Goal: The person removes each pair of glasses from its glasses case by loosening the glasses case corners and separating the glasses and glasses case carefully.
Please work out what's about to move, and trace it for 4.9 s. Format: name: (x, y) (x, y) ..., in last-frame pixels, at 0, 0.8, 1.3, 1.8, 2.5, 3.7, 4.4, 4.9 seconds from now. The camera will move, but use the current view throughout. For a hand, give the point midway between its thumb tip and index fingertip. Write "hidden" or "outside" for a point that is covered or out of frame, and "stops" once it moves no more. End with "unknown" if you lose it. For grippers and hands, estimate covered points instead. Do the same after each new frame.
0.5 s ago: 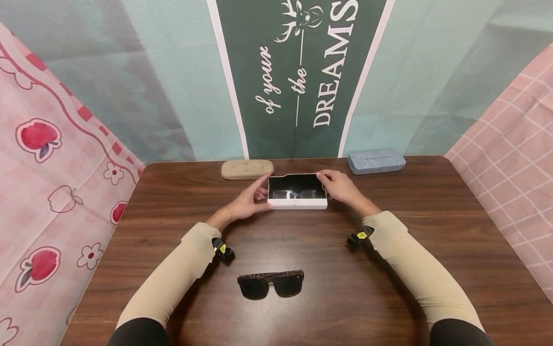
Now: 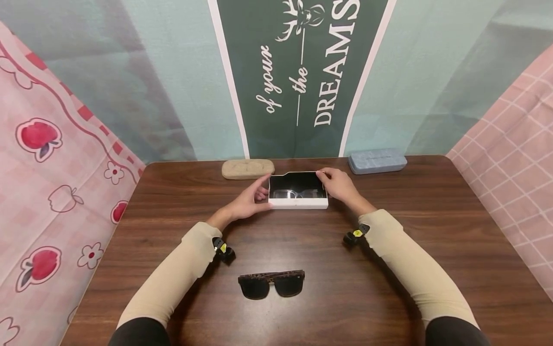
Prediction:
right hand: (323, 174) (323, 173) (323, 173) (330, 170) (314, 181) (304, 193) (305, 193) (308, 190)

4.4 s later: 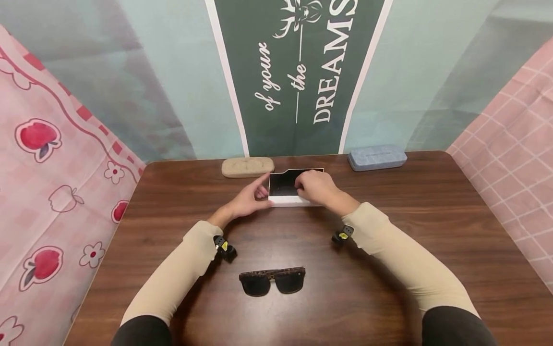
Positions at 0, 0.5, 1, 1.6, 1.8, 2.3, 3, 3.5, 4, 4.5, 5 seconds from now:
brown rectangular glasses with tinted lenses: (299, 190) (297, 185) (301, 176) (312, 186) (317, 190) (321, 200) (330, 223) (335, 244) (337, 259) (337, 264) (338, 264)
right hand: (304, 190) (308, 188) (309, 176) (321, 186) (325, 191) (329, 201) (342, 224) (346, 245) (346, 258) (348, 263) (348, 263)

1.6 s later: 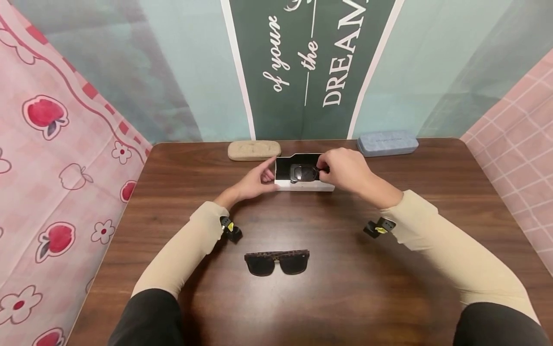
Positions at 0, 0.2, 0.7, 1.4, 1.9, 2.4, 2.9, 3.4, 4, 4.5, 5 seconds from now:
brown rectangular glasses with tinted lenses: (321, 172) (325, 177) (329, 187) (338, 210) (341, 231) (343, 246) (343, 250) stops
right hand: (330, 172) (333, 177) (337, 188) (350, 211) (353, 232) (353, 245) (355, 250) (354, 250) (353, 251) (349, 250) (344, 241)

